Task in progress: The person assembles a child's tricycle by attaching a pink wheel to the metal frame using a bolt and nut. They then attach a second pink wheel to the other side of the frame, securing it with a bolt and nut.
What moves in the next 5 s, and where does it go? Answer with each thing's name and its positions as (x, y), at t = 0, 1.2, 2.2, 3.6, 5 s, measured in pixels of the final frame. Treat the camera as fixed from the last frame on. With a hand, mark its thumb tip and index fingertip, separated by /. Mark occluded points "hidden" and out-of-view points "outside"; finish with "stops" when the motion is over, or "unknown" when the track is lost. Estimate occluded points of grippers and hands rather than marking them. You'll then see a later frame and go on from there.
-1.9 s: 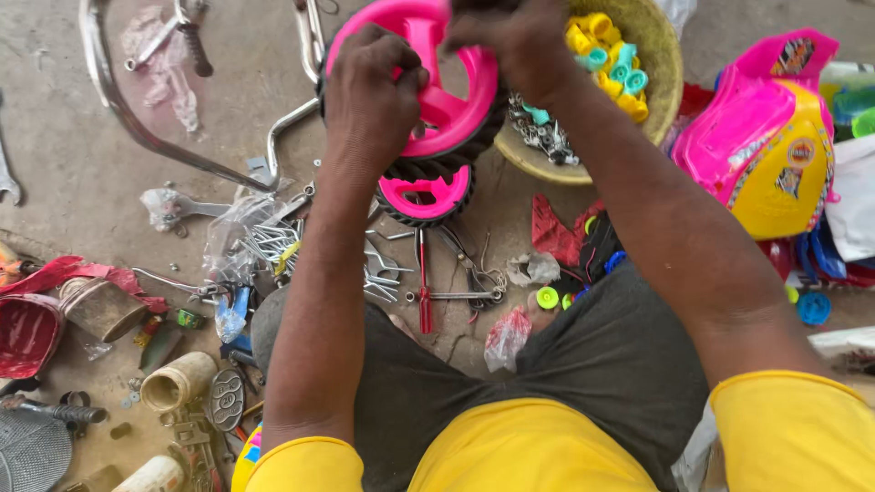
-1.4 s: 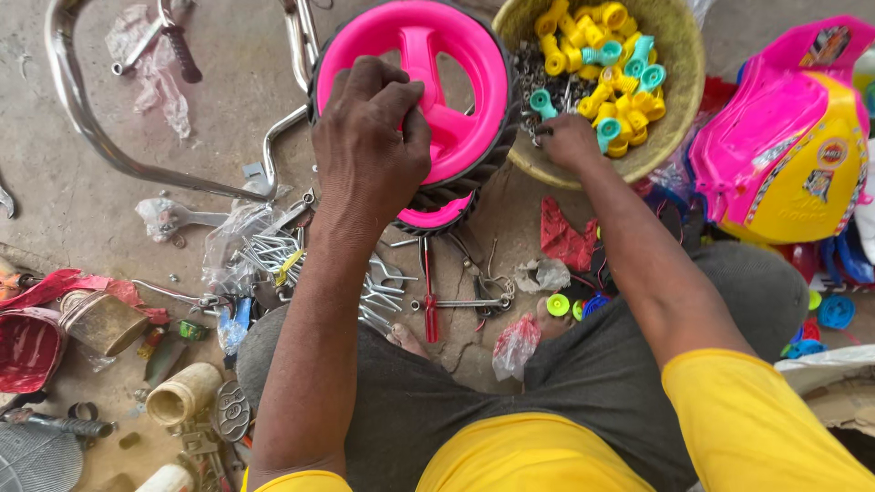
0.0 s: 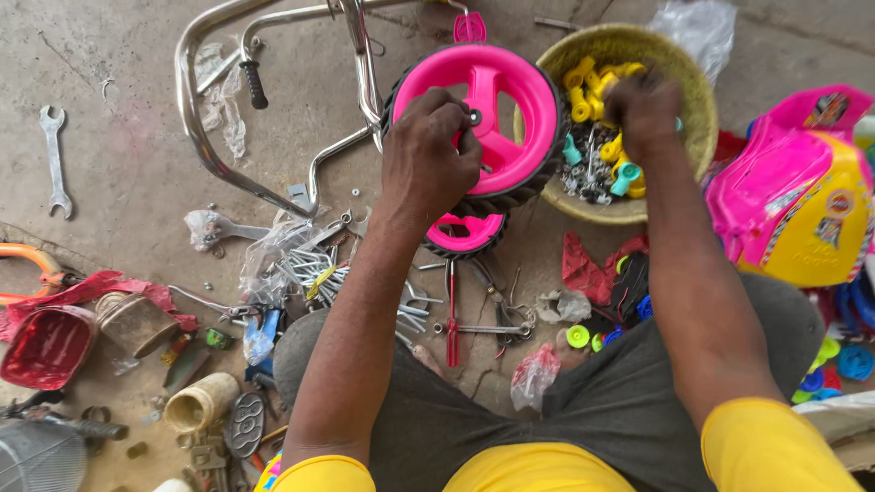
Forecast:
pink wheel with black tyre: (474, 126) (464, 125) (472, 133) (465, 135) (474, 146)
left hand: (464, 131)/(466, 123) (460, 113)/(461, 103) (464, 130)/(466, 122) (431, 143)/(449, 130) (473, 142)/(472, 125)
right hand: (616, 85)/(623, 80) (473, 103)/(471, 94) (490, 122)/(490, 115) (476, 129)/(485, 120) (491, 132)/(501, 126)

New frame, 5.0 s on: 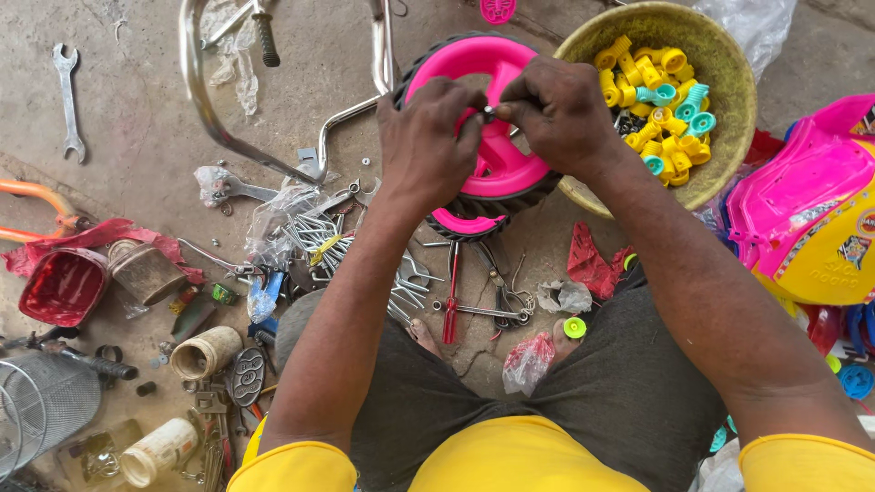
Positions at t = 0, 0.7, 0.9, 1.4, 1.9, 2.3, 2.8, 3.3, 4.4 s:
pink wheel with black tyre: (484, 120) (498, 105) (503, 106) (503, 102) (516, 109) (508, 101) (502, 96) (505, 98) (512, 101)
chrome tricycle frame: (383, 48) (383, 66) (381, 68) (381, 74) (390, 105) (384, 80) (381, 70) (386, 69) (393, 64)
thin metal pin: hidden (509, 98) (510, 101) (523, 95) (535, 89) (522, 100) (517, 100) (514, 101) hidden
left hand: (482, 115)/(484, 96) (478, 96)/(489, 96) (492, 113)/(501, 103) (481, 101)/(493, 95) (494, 94)/(498, 76) (488, 95)/(495, 83) (492, 101)/(496, 93) (486, 103)/(501, 88) (491, 105)/(500, 98)
right hand: (505, 107)/(516, 101) (513, 112)/(522, 107) (516, 112)/(520, 111) (530, 104)/(530, 101) (544, 83)/(545, 90) (535, 106)/(546, 105) (524, 106)/(536, 109) (520, 113)/(532, 107) (509, 108)/(523, 94)

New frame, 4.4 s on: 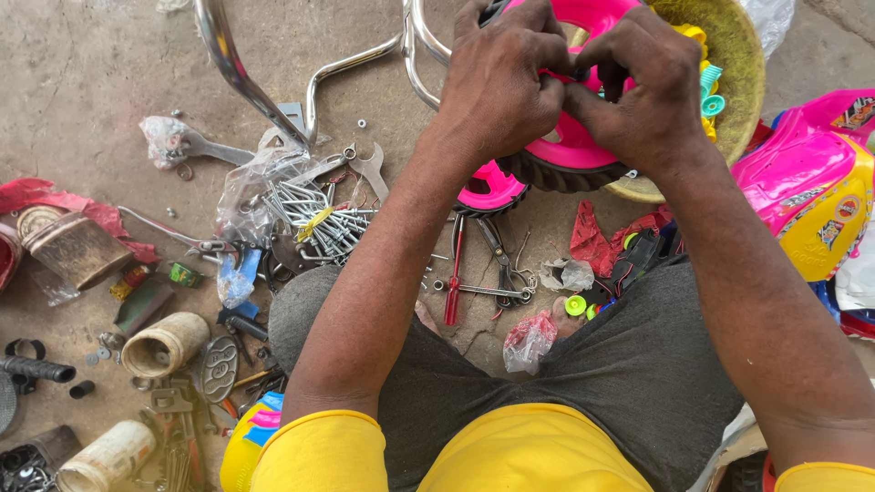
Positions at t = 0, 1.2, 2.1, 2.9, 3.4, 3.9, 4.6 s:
pink wheel with black tyre: (574, 79) (582, 84) (553, 83) (595, 98) (590, 96) (592, 101) (595, 109)
chrome tricycle frame: (412, 22) (414, 21) (392, 27) (412, 40) (414, 33) (429, 0) outside
thin metal pin: hidden hidden (569, 71) (615, 106) (607, 108) (599, 110) (596, 106)
left hand: (552, 82)/(562, 75) (560, 80)/(568, 65) (554, 75)/(550, 77) (593, 106)/(590, 74) (591, 99)/(586, 79) (581, 109)/(584, 87) (597, 114)/(579, 97)
right hand: (565, 87)/(590, 73) (633, 50)/(647, 60) (586, 71)/(589, 69) (622, 115)/(632, 121) (605, 115)/(620, 116) (597, 123)/(632, 104) (613, 127)/(611, 83)

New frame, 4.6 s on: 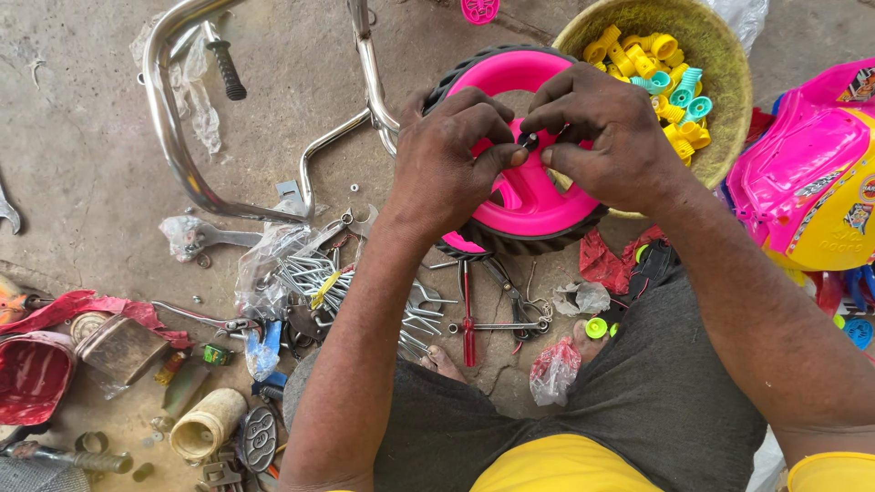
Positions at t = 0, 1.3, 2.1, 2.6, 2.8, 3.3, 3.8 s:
pink wheel with black tyre: (522, 148) (511, 144) (506, 141) (508, 142) (507, 147) (505, 144) (514, 141)
chrome tricycle frame: (369, 68) (362, 57) stops
thin metal pin: (525, 144) (515, 133) (514, 133) (514, 128) (512, 135) hidden hidden
left hand: (523, 154)/(503, 140) (512, 133)/(497, 119) (505, 138)/(492, 120) (502, 132)/(493, 116) (502, 133)/(493, 122) (469, 134)/(485, 107) (485, 134)/(493, 114)
right hand: (547, 159)/(532, 121) (541, 130)/(534, 113) (547, 124)/(544, 116) (544, 141)/(542, 132) (543, 144)/(536, 133) (501, 138)/(539, 123) (510, 129)/(537, 127)

